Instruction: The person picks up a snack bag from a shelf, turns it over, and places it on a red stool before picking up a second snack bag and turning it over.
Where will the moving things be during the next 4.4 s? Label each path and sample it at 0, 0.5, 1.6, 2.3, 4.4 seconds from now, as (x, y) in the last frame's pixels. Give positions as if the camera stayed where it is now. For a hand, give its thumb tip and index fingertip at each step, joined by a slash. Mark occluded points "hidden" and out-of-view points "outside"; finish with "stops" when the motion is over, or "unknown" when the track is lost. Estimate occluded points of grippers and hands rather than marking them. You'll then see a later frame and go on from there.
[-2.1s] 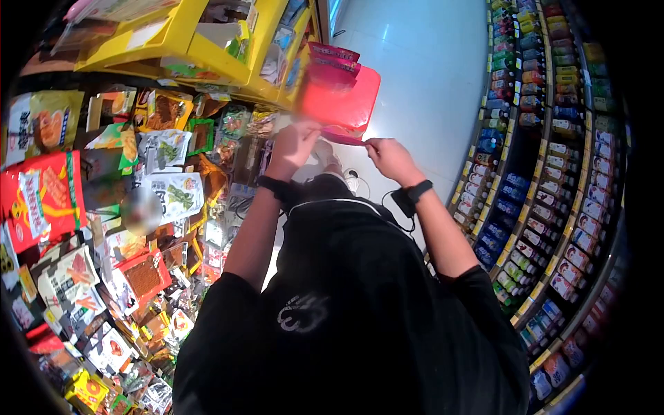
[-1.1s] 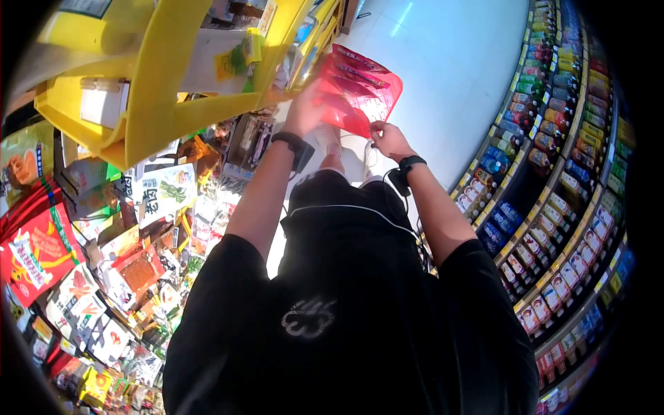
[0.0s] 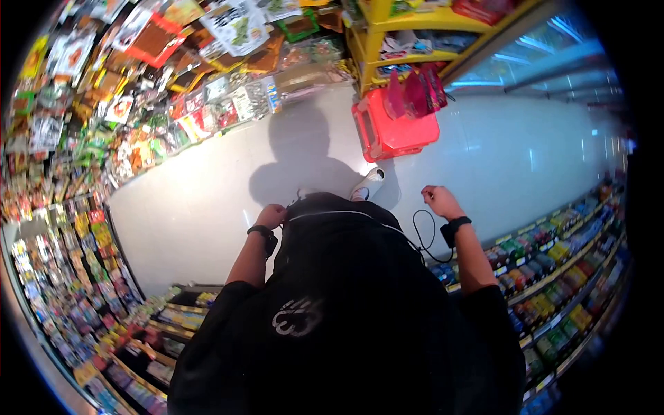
left hand: (285, 209)/(286, 211) (264, 249)/(269, 253) (249, 290)/(255, 292) (226, 285)/(232, 286) (167, 276)/(169, 275)
right hand: (424, 192)/(423, 190) (365, 228)/(369, 228) (273, 214)/(280, 210) (227, 190)/(233, 190) (137, 216)/(140, 213)

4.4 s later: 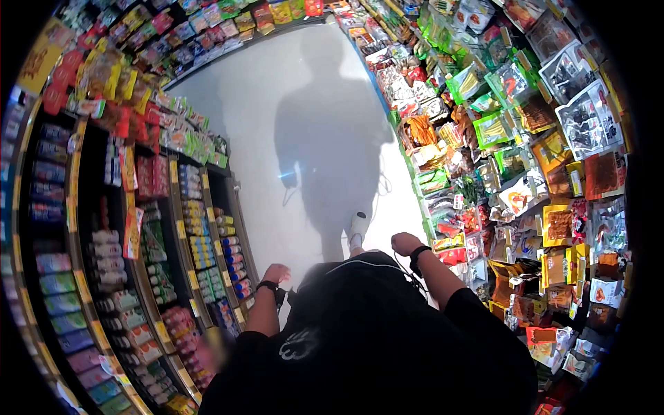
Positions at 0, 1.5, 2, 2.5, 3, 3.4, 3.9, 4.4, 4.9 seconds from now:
left hand: (288, 266)/(290, 270) (281, 176)/(284, 179) (287, 149)/(289, 154) (293, 126)/(290, 131) (322, 82)/(321, 87) (374, 33)/(375, 37) outside outside outside
right hand: (394, 242)/(395, 244) (371, 150)/(373, 156) (376, 135)/(376, 139) (392, 98)/(390, 103) (422, 68)/(419, 72) (451, 46)/(447, 48) (483, 14)/(481, 14) (498, 2)/(508, 4) (504, 3)/(509, 8)

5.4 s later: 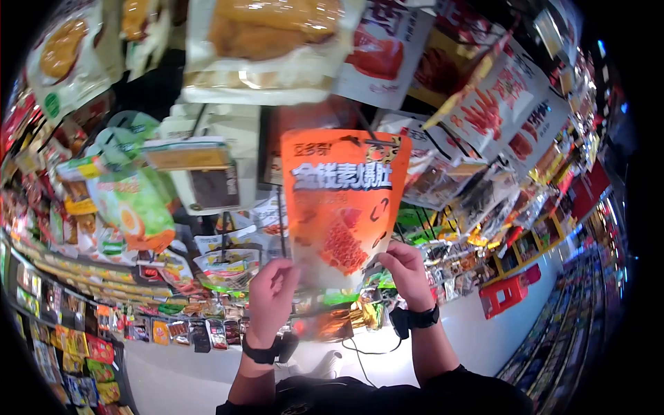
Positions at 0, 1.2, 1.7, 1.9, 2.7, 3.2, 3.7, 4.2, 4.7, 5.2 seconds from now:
orange snack bag: (342, 205) (476, 394) outside (498, 394) (523, 339) (532, 356) (539, 366) (540, 359) (547, 327) (551, 312)
left hand: (299, 270)/(297, 267) (433, 398)/(434, 394) (470, 402)/(470, 398) (471, 394)/(469, 389) (492, 339)/(492, 337) (514, 342)/(516, 341) (525, 356)/(527, 356) (527, 352)/(527, 353) (535, 326)/(537, 325) (538, 309)/(538, 310)
right hand: (381, 253)/(374, 249) (471, 413)/(472, 407) outside (484, 414)/(487, 410) (511, 366)/(510, 364) (514, 374)/(516, 369) (525, 382)/(527, 380) (529, 376)/(530, 374) (537, 347)/(537, 346) (544, 329)/(544, 326)

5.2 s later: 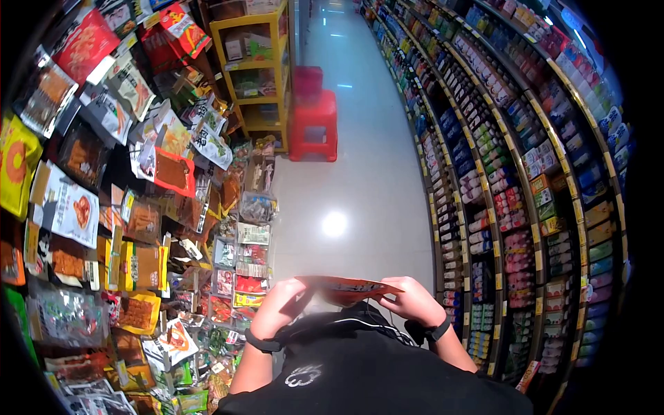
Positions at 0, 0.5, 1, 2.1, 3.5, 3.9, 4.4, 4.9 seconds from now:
orange snack bag: (348, 289) (384, 229) (409, 183) (321, 118) (342, 64) (333, 60) (314, 82) (311, 91)
left hand: (312, 290)/(317, 283) (353, 234)/(354, 230) (382, 189)/(384, 184) (302, 128)/(307, 124) (330, 64)/(333, 65) (324, 59)/(325, 64) (303, 86)/(305, 84) (301, 93)/(302, 92)
right hand: (380, 298)/(374, 289) (405, 235)/(401, 230) (425, 190)/(419, 186) (345, 118)/(341, 117) (362, 74)/(358, 75) (351, 67)/(350, 70) (328, 84)/(327, 87) (324, 94)/(323, 95)

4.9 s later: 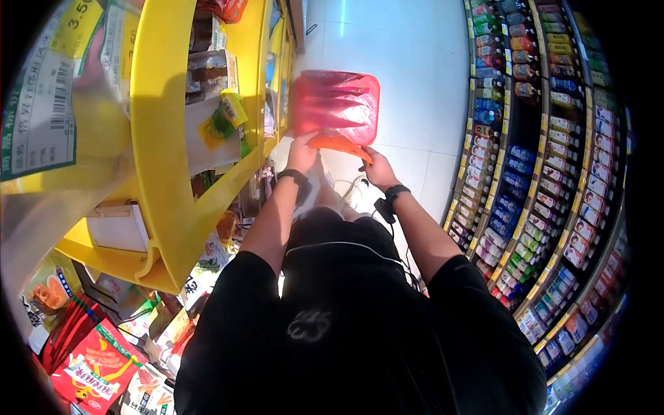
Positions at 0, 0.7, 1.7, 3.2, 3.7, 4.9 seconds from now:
left hand: (317, 139)/(319, 128) (310, 152)/(293, 141) (338, 226)/(339, 225) (406, 299)/(406, 295) (417, 299)/(418, 295) (433, 319)/(433, 314)
right hand: (364, 155)/(361, 142) (365, 156)/(366, 136) (455, 138)/(452, 137) (408, 268)/(407, 263) (411, 283)/(408, 278) (361, 343)/(360, 338)

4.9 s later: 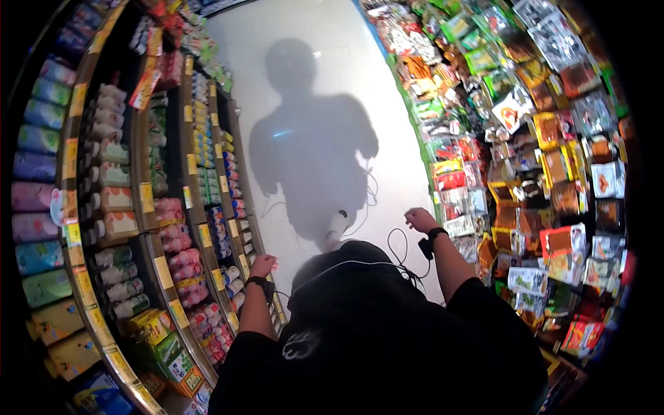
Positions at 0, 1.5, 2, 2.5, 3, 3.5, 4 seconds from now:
left hand: (276, 255)/(278, 257) (274, 148)/(274, 152) (282, 109)/(284, 117) (268, 95)/(275, 106) (278, 42)/(281, 45) (300, 11)/(300, 16) outside
right hand: (405, 214)/(404, 215) (375, 147)/(374, 150) (402, 114)/(403, 117) (389, 84)/(389, 89) (386, 35)/(386, 38) outside/(421, 1) outside

